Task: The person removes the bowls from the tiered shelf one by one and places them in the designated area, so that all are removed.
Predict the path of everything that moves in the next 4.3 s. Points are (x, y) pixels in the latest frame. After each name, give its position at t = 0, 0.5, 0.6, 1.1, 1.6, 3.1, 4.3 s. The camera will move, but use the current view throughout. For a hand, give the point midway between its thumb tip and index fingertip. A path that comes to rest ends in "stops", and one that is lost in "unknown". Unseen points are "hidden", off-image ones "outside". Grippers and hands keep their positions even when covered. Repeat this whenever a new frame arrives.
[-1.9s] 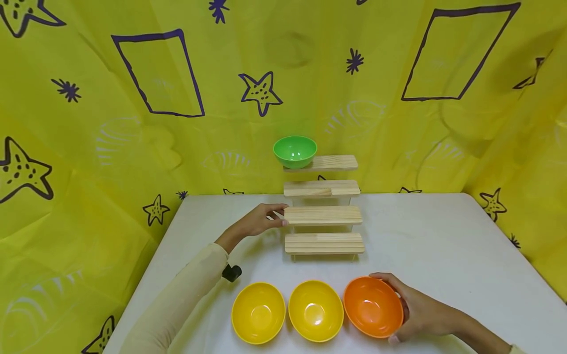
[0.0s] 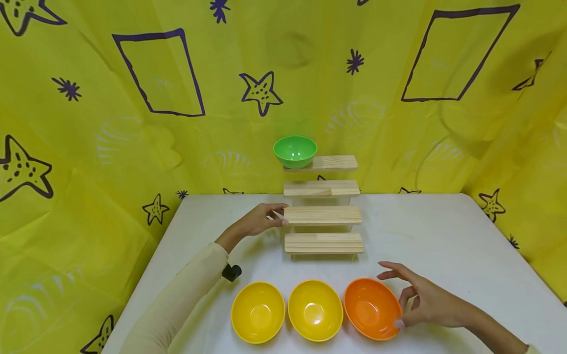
right hand: (392, 291) (394, 258) (392, 249) (377, 215) (363, 190) (318, 154) (304, 147)

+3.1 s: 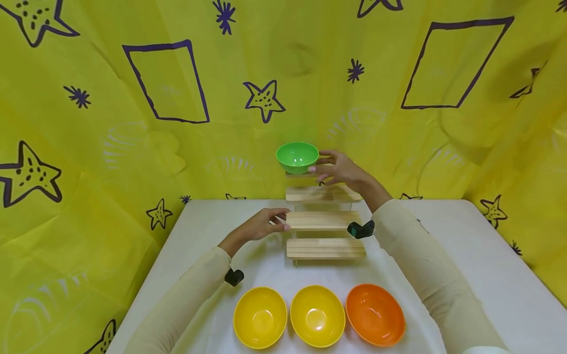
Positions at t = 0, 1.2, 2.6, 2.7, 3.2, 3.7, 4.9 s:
green plastic bowl: (298, 157) (298, 158) (312, 169) (316, 170) (328, 180) (345, 201) (391, 247)
right hand: (319, 160) (306, 153) (323, 167) (326, 168) (340, 178) (355, 200) (403, 246)

